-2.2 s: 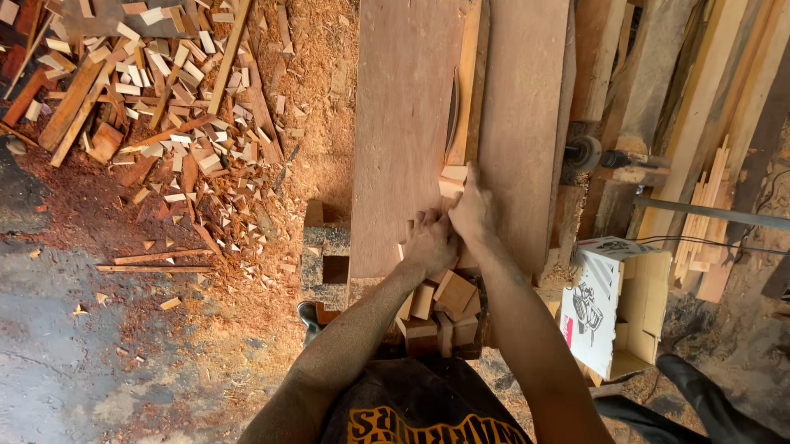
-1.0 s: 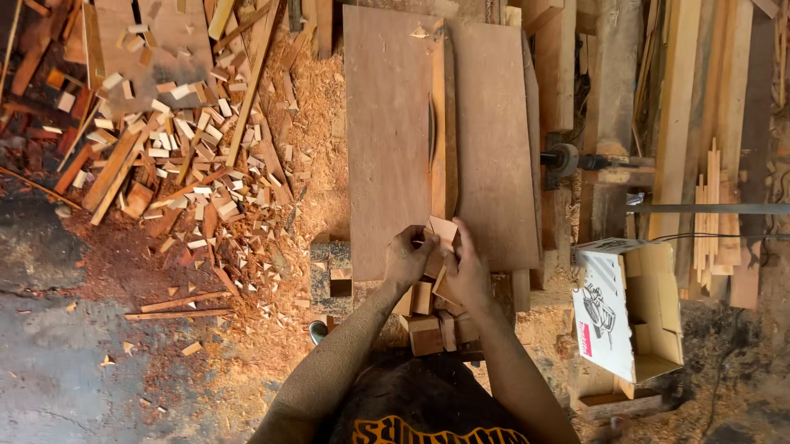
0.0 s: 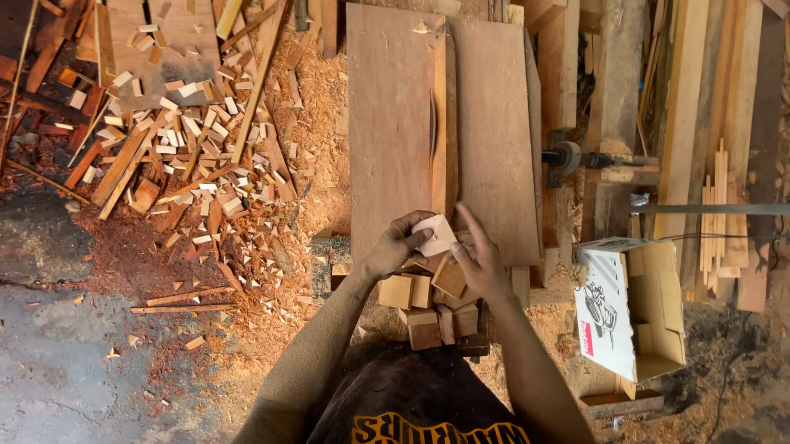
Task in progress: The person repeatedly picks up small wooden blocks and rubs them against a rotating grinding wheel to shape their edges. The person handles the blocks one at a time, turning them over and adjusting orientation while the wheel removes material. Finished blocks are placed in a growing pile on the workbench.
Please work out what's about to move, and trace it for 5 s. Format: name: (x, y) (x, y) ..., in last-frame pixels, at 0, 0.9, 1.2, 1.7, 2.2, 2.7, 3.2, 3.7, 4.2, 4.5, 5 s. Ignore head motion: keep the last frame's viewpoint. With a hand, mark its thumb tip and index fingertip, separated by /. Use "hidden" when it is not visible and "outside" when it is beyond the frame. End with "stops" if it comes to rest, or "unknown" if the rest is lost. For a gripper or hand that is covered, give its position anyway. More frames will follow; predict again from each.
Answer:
pale wooden block: (433, 236) (435, 176) (438, 154) (446, 151) (469, 241) (595, 174) hidden hidden hidden hidden hidden
tan wooden block: (451, 277) (451, 277) (451, 277) (451, 277) (451, 277) (451, 277) (453, 290) (446, 251) (454, 204) (452, 169) (446, 119)
thin brown wooden block: (409, 225) (409, 225) (409, 225) (409, 225) (409, 225) (409, 225) (426, 229) (441, 232) (454, 235) (450, 198) (420, 244)
left hand: (428, 233)/(438, 221) (435, 221)/(431, 186) (408, 220)/(405, 195) (381, 231)/(377, 218) (408, 230)/(405, 211) (306, 300)/(306, 299) (397, 284)/(394, 268) (436, 258)/(435, 244) (452, 244)/(447, 219) (450, 210)/(441, 184) (401, 229)/(391, 210)
right hand: (453, 242)/(462, 207) (440, 189)/(452, 161) (444, 164)/(454, 131) (450, 154)/(456, 129) (476, 259)/(486, 227) (543, 209)/(553, 196) (446, 305)/(457, 263) (457, 268)/(471, 231) (460, 221)/(470, 186) (459, 185)/(469, 148) (453, 134)/(462, 97)

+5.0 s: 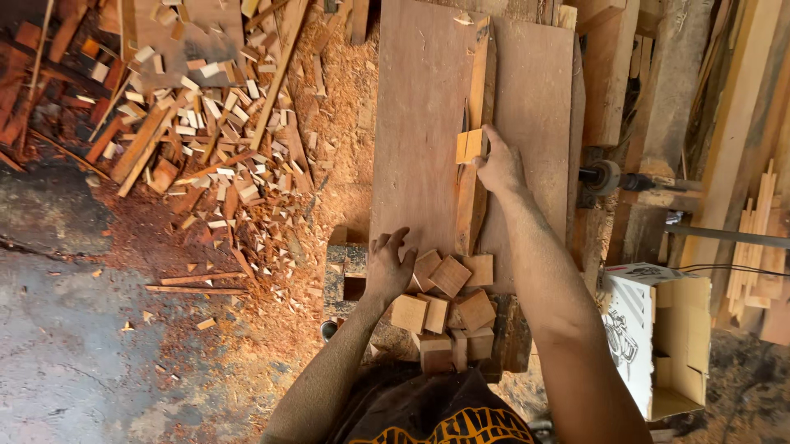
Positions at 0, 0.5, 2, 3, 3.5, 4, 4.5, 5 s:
tan wooden block: (470, 146) (470, 262) (483, 231) (478, 217) (485, 259) (468, 257) (471, 235) (473, 189)
thin brown wooden block: (427, 268) hidden (474, 258) (428, 283) stops
left hand: (410, 250)/(403, 229) (457, 261)/(448, 256) (474, 269)/(469, 238) (433, 252)/(426, 239) (458, 270)/(458, 257) (454, 253)/(456, 248) (468, 276)/(464, 245) (451, 242)/(444, 213)
right hand: (475, 161)/(489, 126) (466, 280)/(492, 249) (487, 250)/(497, 213) (489, 236)/(499, 203) (479, 276)/(506, 251) (475, 274)/(494, 245) (475, 248)/(491, 216) (479, 199)/(495, 165)

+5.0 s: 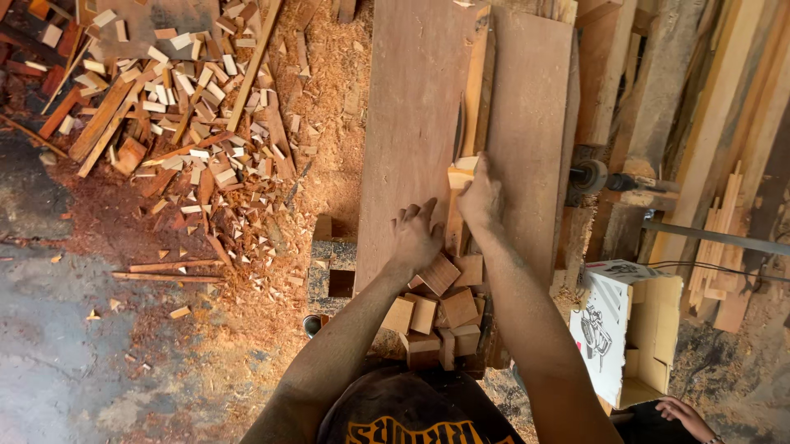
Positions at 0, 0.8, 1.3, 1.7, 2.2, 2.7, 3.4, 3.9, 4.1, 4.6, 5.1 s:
tan wooden block: (462, 173) (453, 267) (458, 273) (457, 228) (467, 178) (454, 235) (673, 290) hidden hidden hidden hidden
orange wooden block: (439, 274) (439, 274) (439, 274) (439, 274) (439, 274) (439, 274) (439, 274) (424, 311) (429, 301) (454, 279) (453, 261)
left hand: (438, 226)/(432, 197) (445, 257)/(447, 248) (454, 262)/(458, 252) (449, 271)/(456, 239) (440, 237)/(436, 206) (388, 264)/(388, 247) (400, 295)/(378, 276) (405, 292)/(413, 277) (419, 279)/(423, 266) (449, 281)/(454, 271) (437, 259)/(437, 238)
right hand: (467, 183)/(485, 149) (458, 284)/(474, 267) (474, 289)/(475, 248) (460, 242)/(475, 210) (468, 191)/(487, 156) (458, 250)/(470, 213) (612, 301)/(630, 293) (435, 317)/(436, 275) (435, 319)/(447, 276) (470, 301)/(447, 296) (466, 284)/(476, 242)

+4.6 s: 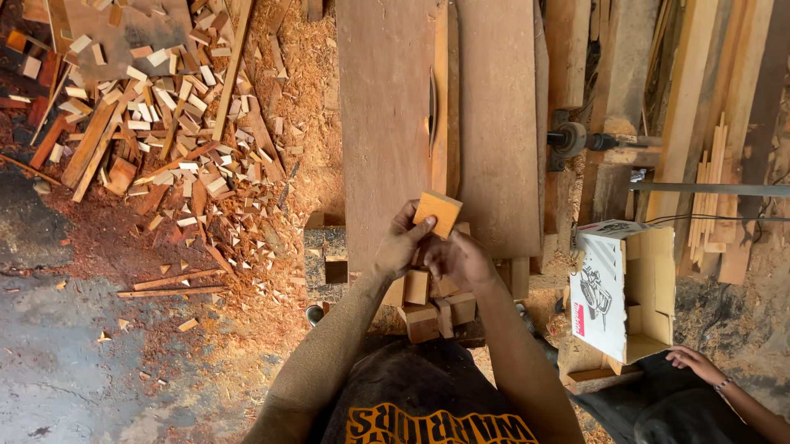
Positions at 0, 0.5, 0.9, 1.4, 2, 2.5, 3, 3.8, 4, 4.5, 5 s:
orange wooden block: (437, 215) (436, 205) (432, 173) (435, 125) (433, 119) (426, 223) (393, 90) (412, 244) (435, 213) (425, 223) (435, 188)
thin brown wooden block: hidden hidden (433, 204) (433, 161) (404, 246) (404, 246) (404, 246) (404, 246) (404, 246) (404, 246) (433, 218)
left hand: (433, 220)/(437, 212) (422, 208)/(420, 191) (432, 219)/(424, 188) (434, 172)/(418, 145) (387, 210)/(382, 202) (422, 220)/(424, 218) (382, 96)/(383, 103) (409, 225)/(413, 222) (417, 213)/(422, 209) (417, 217)/(415, 203) (436, 230)/(425, 196)
right hand: (455, 236)/(433, 236) (451, 225)/(456, 187) (440, 195)/(446, 154) (440, 142)/(451, 105) (436, 135)/(446, 100) (432, 241)/(447, 201) (479, 273)/(488, 254) (418, 246)/(422, 205) (431, 222)/(449, 194) (439, 241)/(439, 200) (444, 208)/(452, 170)

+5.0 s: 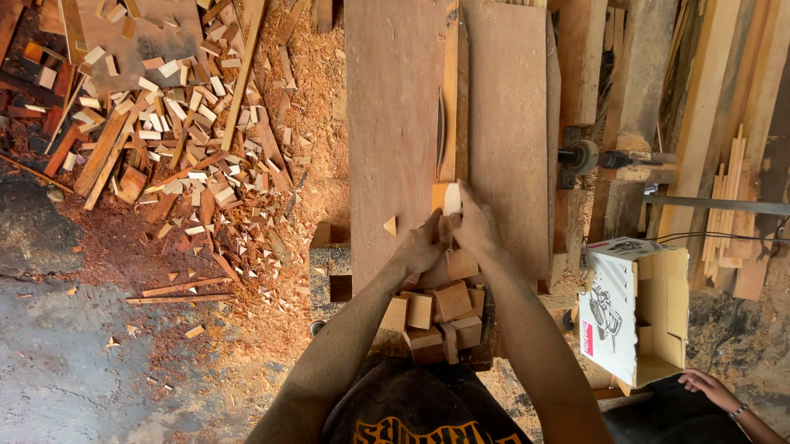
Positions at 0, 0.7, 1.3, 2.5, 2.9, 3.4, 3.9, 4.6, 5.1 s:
orange wooden block: (447, 199) (451, 132) (467, 206) (443, 211) (445, 154) (454, 126) (449, 232) (447, 198) (453, 160)
thin brown wooden block: (444, 229) (416, 235) (393, 240) hidden (443, 181) (441, 240) hidden hidden (451, 198)
left hand: (446, 241)/(436, 205) (431, 233)/(431, 211) (346, 210)/(328, 199) (438, 250)/(441, 220) (441, 199)/(442, 166) (431, 228)/(430, 216) (436, 228)/(445, 219) (450, 242)/(448, 209) (453, 213)/(453, 183)
right hand: (455, 218)/(465, 179) (465, 141)/(470, 110) (470, 227)/(487, 191) (447, 228)/(459, 191) (450, 167)/(463, 132) (448, 138)/(463, 99) (467, 247)/(482, 226) (453, 217)/(464, 178) (455, 177)/(471, 136)

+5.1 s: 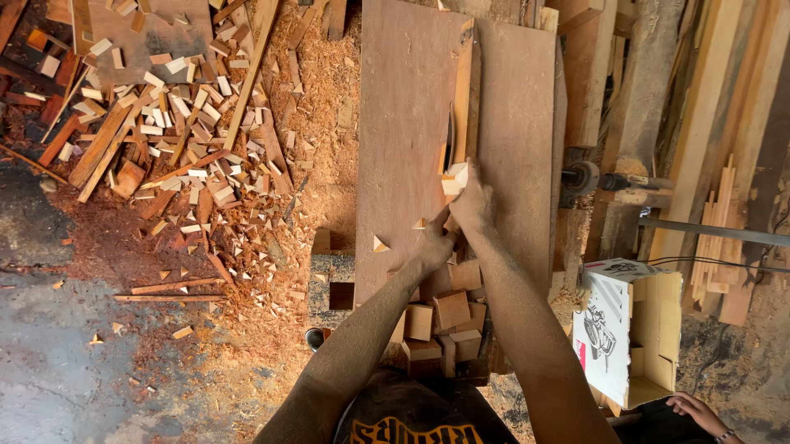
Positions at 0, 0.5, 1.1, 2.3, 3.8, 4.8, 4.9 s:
orange wooden block: (454, 180) (452, 197) (429, 279) hidden hidden hidden hidden
thin brown wooden block: (451, 218) (402, 308) hidden (356, 157) (394, 262) (316, 243) (346, 264)
left hand: (452, 234)/(453, 203) (397, 295)/(398, 278) (375, 307)/(376, 297) (349, 160)/(340, 150) (379, 262)/(376, 252) (299, 243)/(302, 240) (323, 257)/(327, 253)
right hand: (456, 197)/(473, 157) (458, 211)/(469, 173) (444, 299)/(454, 259) (463, 319)/(472, 305) (456, 318)/(464, 303) (468, 330)/(473, 311) (434, 325)/(441, 293)

